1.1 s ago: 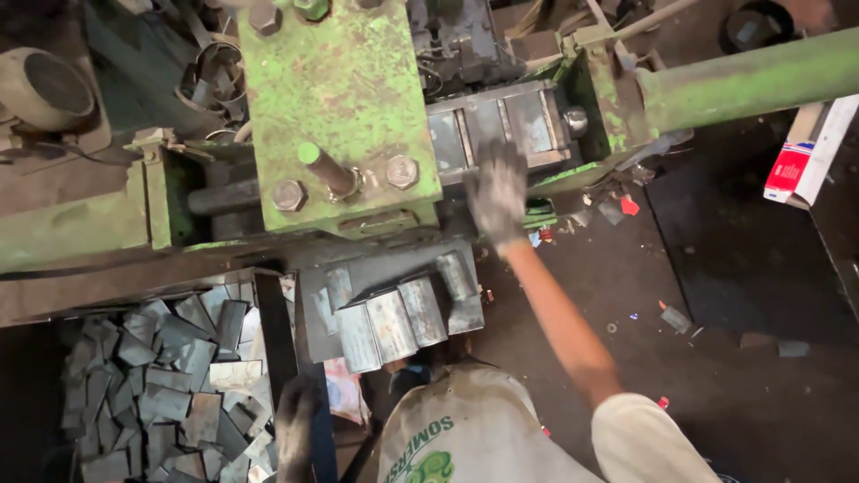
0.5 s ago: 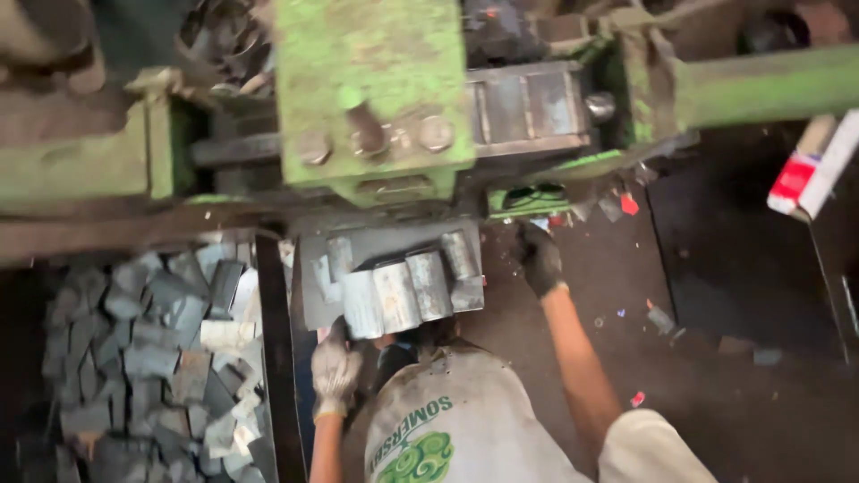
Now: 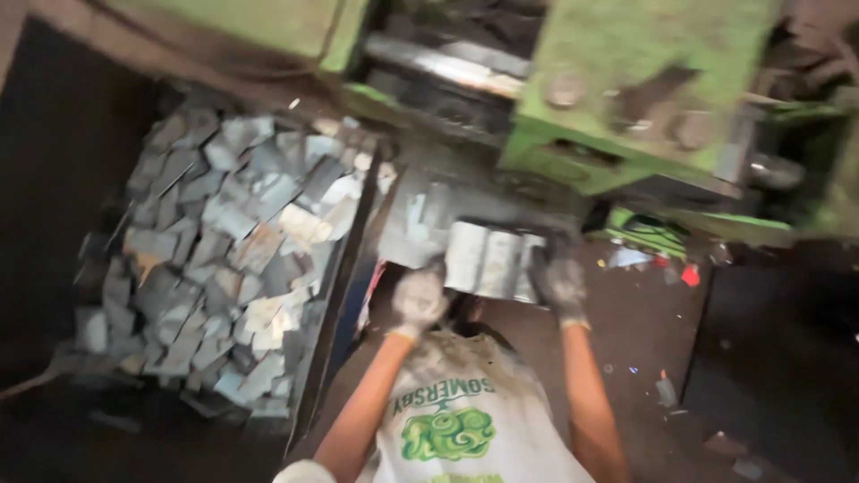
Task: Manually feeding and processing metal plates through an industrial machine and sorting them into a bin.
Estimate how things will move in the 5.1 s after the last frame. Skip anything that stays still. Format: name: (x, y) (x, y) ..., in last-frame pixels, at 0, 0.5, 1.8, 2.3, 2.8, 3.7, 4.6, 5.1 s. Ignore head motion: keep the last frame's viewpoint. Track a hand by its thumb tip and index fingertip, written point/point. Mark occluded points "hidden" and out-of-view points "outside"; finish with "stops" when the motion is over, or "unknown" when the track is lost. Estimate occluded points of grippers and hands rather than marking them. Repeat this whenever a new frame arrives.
stamped metal plate: (574, 116) (574, 116) (574, 116) (574, 116) (574, 116) (490, 267) (461, 242) (461, 242)
stamped metal plate: hidden hidden hidden hidden hidden hidden (473, 37) (469, 158)
flat metal blank: hidden hidden hidden (348, 183) (314, 166) (355, 139) outside outside
flat metal blank: hidden hidden (313, 219) (359, 206) (354, 217) (377, 177) (355, 215) (357, 209)
left hand: (444, 295)/(435, 272) (364, 283)/(363, 263) (185, 152)/(176, 169) (250, 186)/(254, 174) (335, 174)/(377, 183) (372, 159)/(393, 157) (354, 199)/(368, 201) (356, 204)/(369, 201)
right hand: (533, 252)/(546, 231) (514, 261)/(557, 236) (314, 225)/(324, 214) (388, 210)/(395, 198) (445, 119)/(459, 108) (454, 259)/(499, 240) (451, 71)/(460, 40) (496, 179)/(504, 157)

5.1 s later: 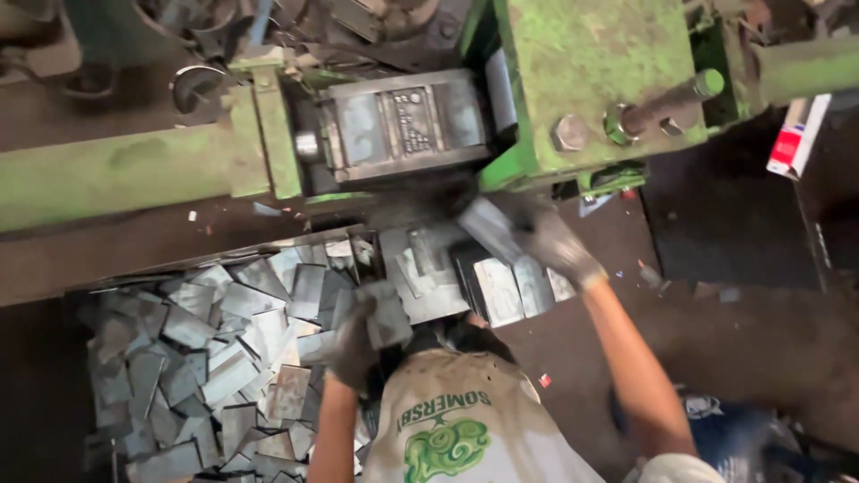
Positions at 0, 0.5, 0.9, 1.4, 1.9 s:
stamped metal plate: (491, 229) (541, 294) stops
stamped metal plate: (460, 114) (460, 114) (460, 114) (507, 238) (575, 279)
flat metal blank: (384, 313) (417, 127) stops
flat metal blank: hidden (387, 151) (394, 287) (394, 312) (449, 152)
left hand: (376, 304)/(383, 292) (387, 131)/(375, 112) (386, 276)/(396, 270) (376, 319)/(382, 306) (435, 134)/(445, 131)
right hand: (513, 231)/(506, 204) (521, 283)/(544, 258) (413, 163)/(420, 136) (522, 230)/(505, 199) (560, 274)/(577, 249)

